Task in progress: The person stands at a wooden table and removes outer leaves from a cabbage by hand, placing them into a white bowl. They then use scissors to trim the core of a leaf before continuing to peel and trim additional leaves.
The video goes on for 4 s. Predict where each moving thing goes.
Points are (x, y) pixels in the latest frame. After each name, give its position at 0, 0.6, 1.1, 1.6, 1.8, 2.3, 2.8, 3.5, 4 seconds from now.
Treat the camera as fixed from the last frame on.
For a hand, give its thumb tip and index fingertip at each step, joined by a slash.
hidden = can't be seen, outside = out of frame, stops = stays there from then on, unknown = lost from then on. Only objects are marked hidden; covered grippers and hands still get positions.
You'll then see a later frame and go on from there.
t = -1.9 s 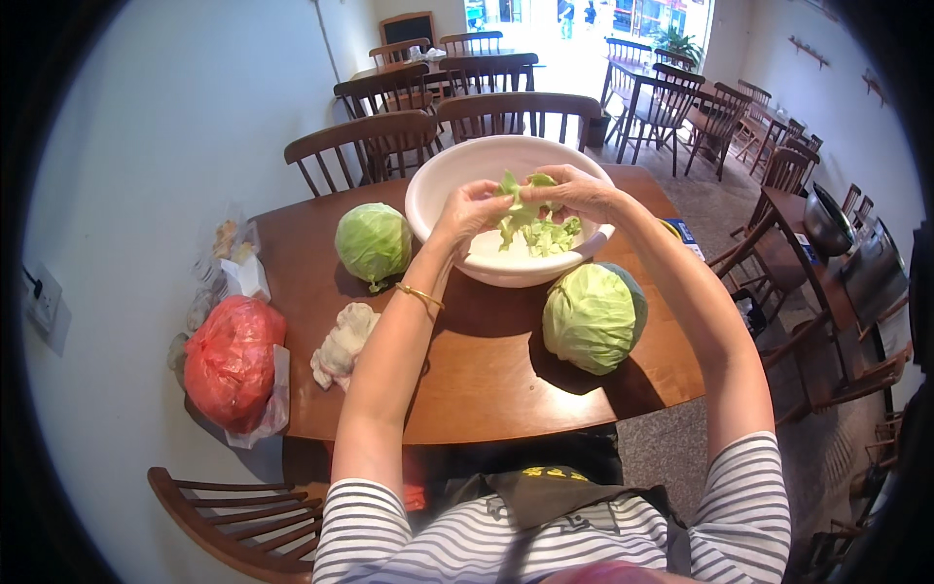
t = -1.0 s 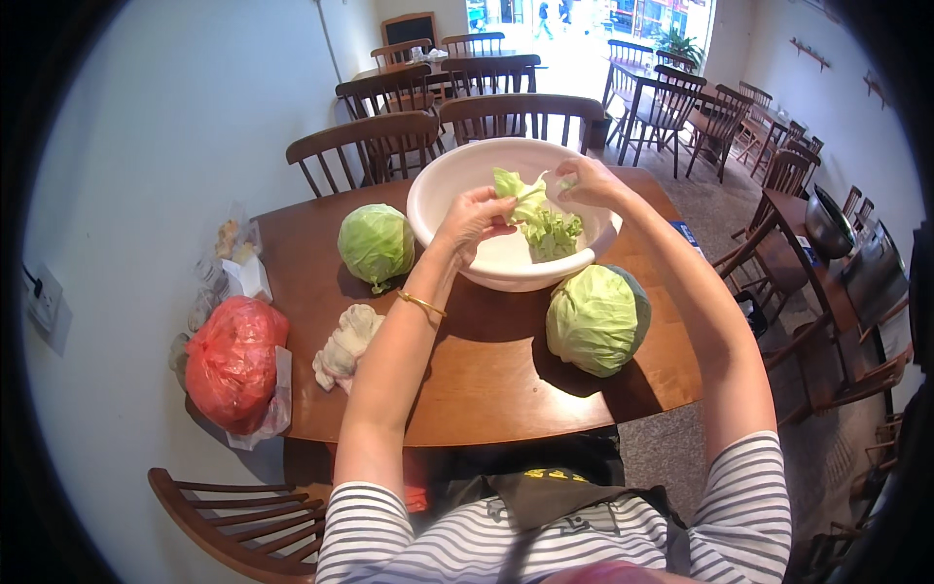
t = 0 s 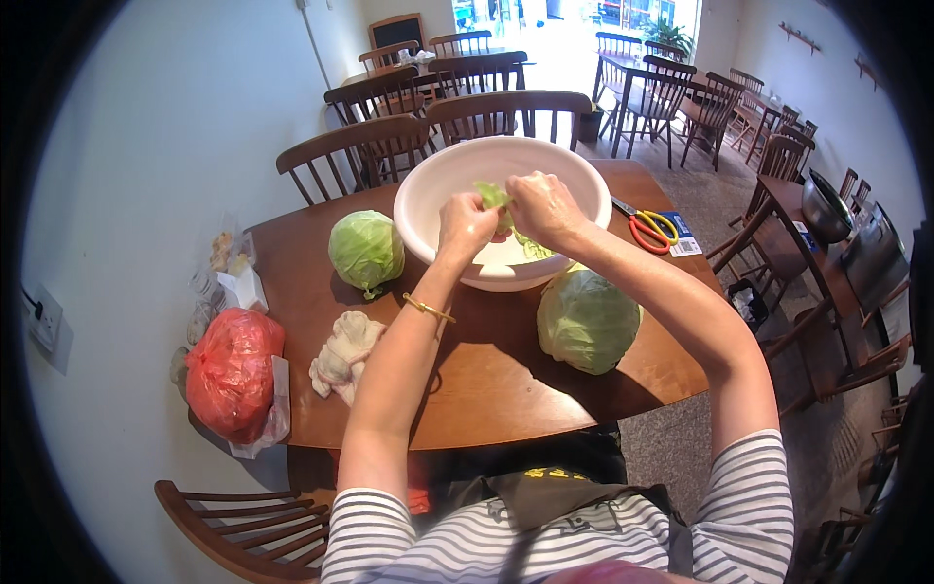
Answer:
large cabbage leaf: (493, 197) (483, 185) (514, 185) (503, 171) (471, 223) stops
left hand: (504, 203)/(505, 213) (495, 192)/(502, 202) (504, 181)/(518, 179) (489, 175)/(500, 161) (478, 217)/(459, 178) (596, 347)/(585, 268) (585, 358)/(577, 274) (585, 352)/(544, 278) (591, 337)/(573, 280)
right hand: (513, 205)/(518, 203) (503, 206)/(509, 196) (525, 173)/(517, 175) (529, 160)/(529, 153) (544, 185)/(542, 165) (630, 319)/(630, 283) (629, 335)/(638, 309) (627, 330)/(638, 293) (606, 319)/(627, 277)

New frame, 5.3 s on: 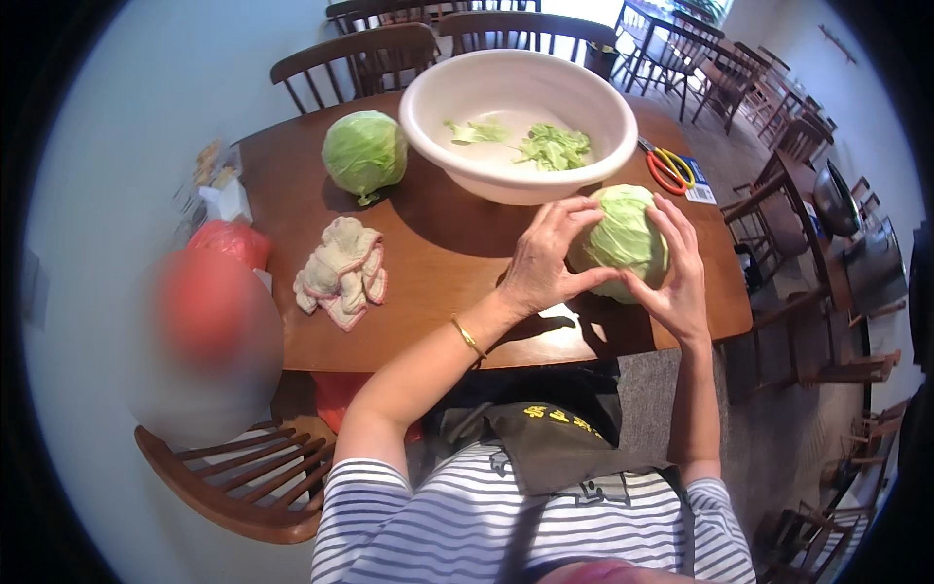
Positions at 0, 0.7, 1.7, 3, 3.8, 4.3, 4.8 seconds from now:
crumpled cabbage leaf: hidden hidden hidden (574, 242) (558, 208) (512, 84) (541, 100)
left hand: (612, 272)/(601, 214) (602, 269)/(599, 208) (630, 226)/(629, 199) (570, 268)/(568, 232) (556, 209)/(568, 211) (511, 92)/(519, 88) (533, 100)/(539, 98)
right hand: (627, 275)/(652, 210) (633, 266)/(640, 249) (641, 250)/(659, 237) (597, 268)/(593, 251) (584, 204)/(588, 200) (547, 82)/(554, 56) (587, 80)/(579, 65)

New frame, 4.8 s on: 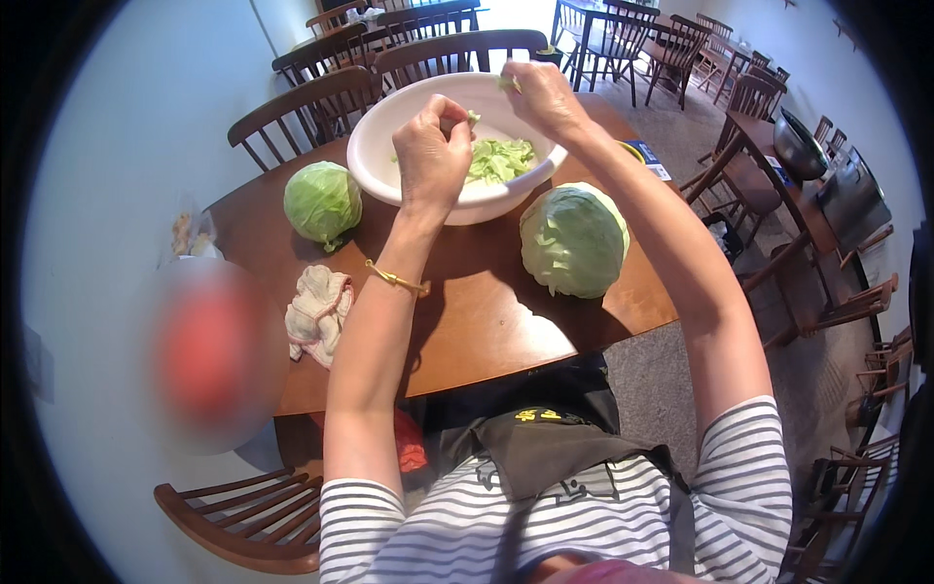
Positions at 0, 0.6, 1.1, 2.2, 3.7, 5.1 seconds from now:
small cabbage leaf piece: hidden (550, 205) (512, 85) hidden hidden hidden
left hand: (461, 124)/(466, 121) (538, 249)/(547, 212) (541, 247)/(540, 213) (550, 292)/(542, 280) (562, 303)/(557, 301) (572, 254)/(545, 202)
right hand: (513, 90)/(503, 78) (564, 235)/(561, 214) (530, 127)/(531, 68) (580, 285)/(568, 262) (560, 225)/(558, 186) (581, 281)/(597, 197)

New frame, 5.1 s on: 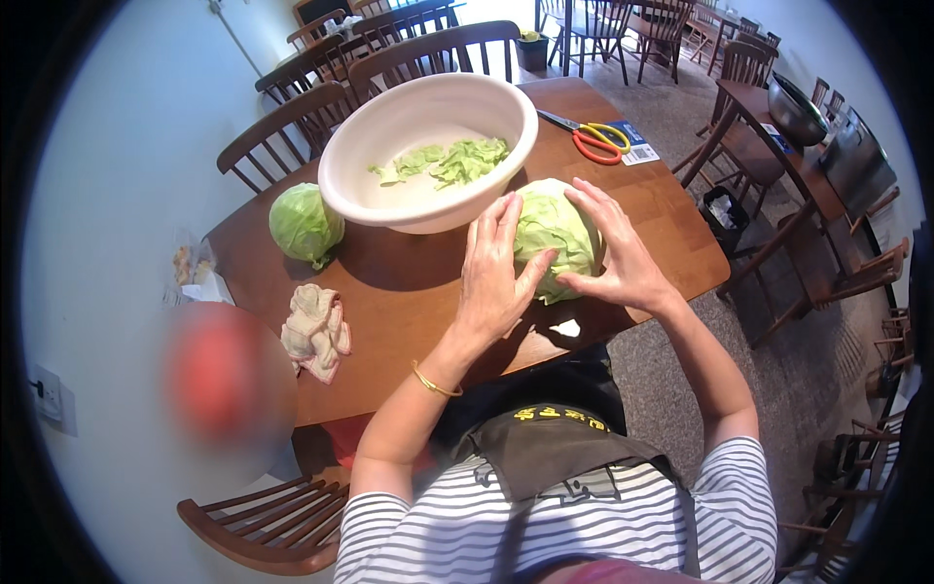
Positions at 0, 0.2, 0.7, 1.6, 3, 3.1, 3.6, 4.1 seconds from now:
torn cabbage leaf strip: hidden hidden hidden hidden hidden (590, 179) (587, 185) (522, 130)
left hand: (548, 251)/(515, 199) (546, 254)/(514, 204) (547, 236)/(541, 193) (552, 228)/(546, 167) (545, 227)/(546, 184) (543, 226)/(533, 178) (555, 239)/(561, 204) (580, 249)/(518, 182)
right hand: (561, 278)/(572, 188) (569, 250)/(583, 210) (578, 242)/(591, 216) (578, 218)/(589, 210) (590, 184)/(585, 176) (567, 202)/(569, 184) (580, 187)/(579, 183) (515, 118)/(516, 103)

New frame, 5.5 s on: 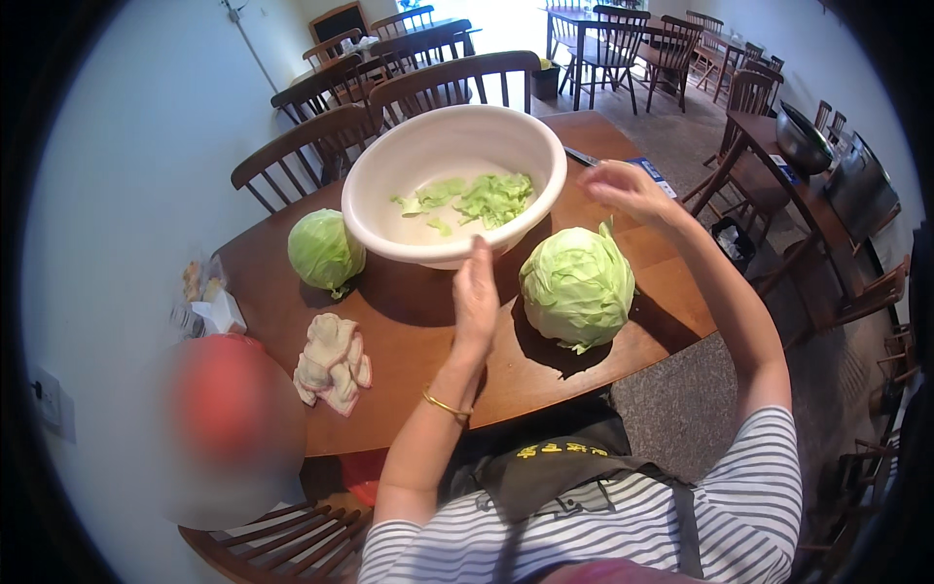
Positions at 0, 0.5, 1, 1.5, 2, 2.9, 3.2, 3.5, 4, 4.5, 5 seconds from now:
large pale green cabbage: (576, 286) (576, 285) (521, 287) (543, 284) (529, 279) (513, 276) stops
large white plastic bowl: (454, 184) (429, 168) stops
bunch of torn cabbage leaf bits: hidden hidden hidden (578, 227) (591, 201) (572, 209) (572, 232) (572, 235) (592, 241) (582, 268) (604, 267)
left hand: (483, 244)/(500, 239) (582, 309)/(508, 260) (480, 265)/(466, 240) (553, 241)/(523, 210) (525, 232)/(506, 216) (505, 236)/(487, 219) (504, 235)/(486, 220) (504, 236)/(485, 218) (502, 236)/(486, 220) (512, 259)/(483, 213) (513, 263)/(480, 215)
right hand: (589, 190)/(580, 182) (611, 248)/(583, 239) (557, 255)/(550, 239) (567, 243)/(575, 235) (575, 186)/(571, 187) (566, 210)/(565, 207) (549, 256)/(552, 236) (543, 259)/(553, 244) (578, 224)/(573, 220) (554, 275)/(567, 263) (602, 246)/(595, 244)

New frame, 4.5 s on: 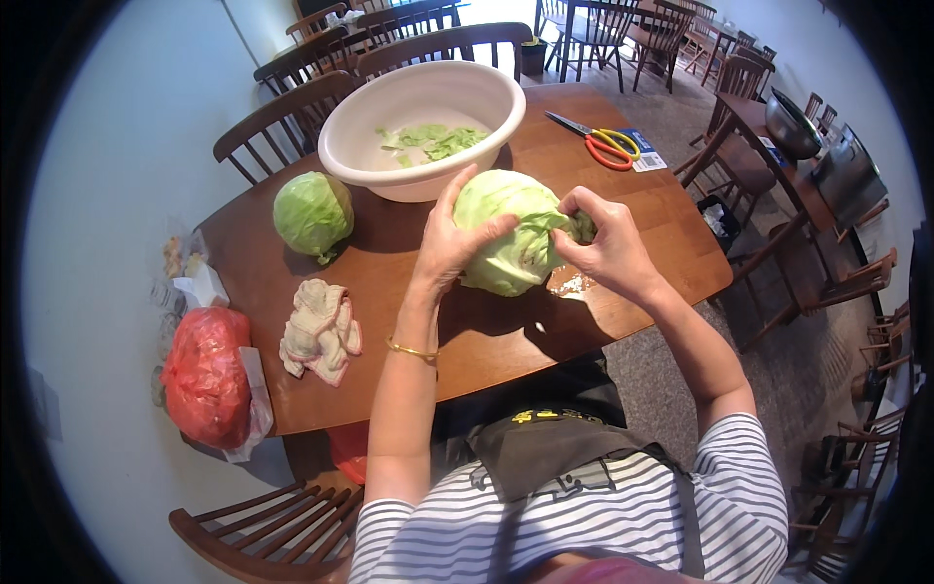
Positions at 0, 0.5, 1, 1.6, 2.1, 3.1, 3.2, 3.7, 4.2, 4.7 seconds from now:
large pale green cabbage: (508, 232) (508, 231) (509, 232) (511, 233) (516, 235) (530, 241) (527, 241) (530, 242) (516, 234) (515, 232)
bunch of torn cabbage leaf bits: (581, 226) (601, 228) (584, 249) (504, 55) hidden hidden hidden hidden hidden hidden
bunch of torn cabbage leaf bits: hidden hidden hidden hidden hidden (547, 177) (546, 178) (539, 187) (562, 129) (564, 194)
left hand: (511, 216)/(478, 173) (512, 219)/(475, 175) (513, 221)/(475, 177) (518, 228)/(476, 177) (531, 246)/(483, 174) (542, 259)/(497, 175) (538, 257)/(492, 175) (541, 263)/(501, 177) (525, 239)/(479, 177) (523, 238)/(477, 177)
right hand: (553, 233)/(566, 220) (599, 206)/(591, 206) (557, 254)/(568, 245) (486, 65)/(498, 60) (525, 212)/(540, 184) (534, 177)/(538, 176) (516, 197)/(527, 184) (536, 213)/(532, 194) (553, 133)/(552, 131) (543, 220)/(550, 195)

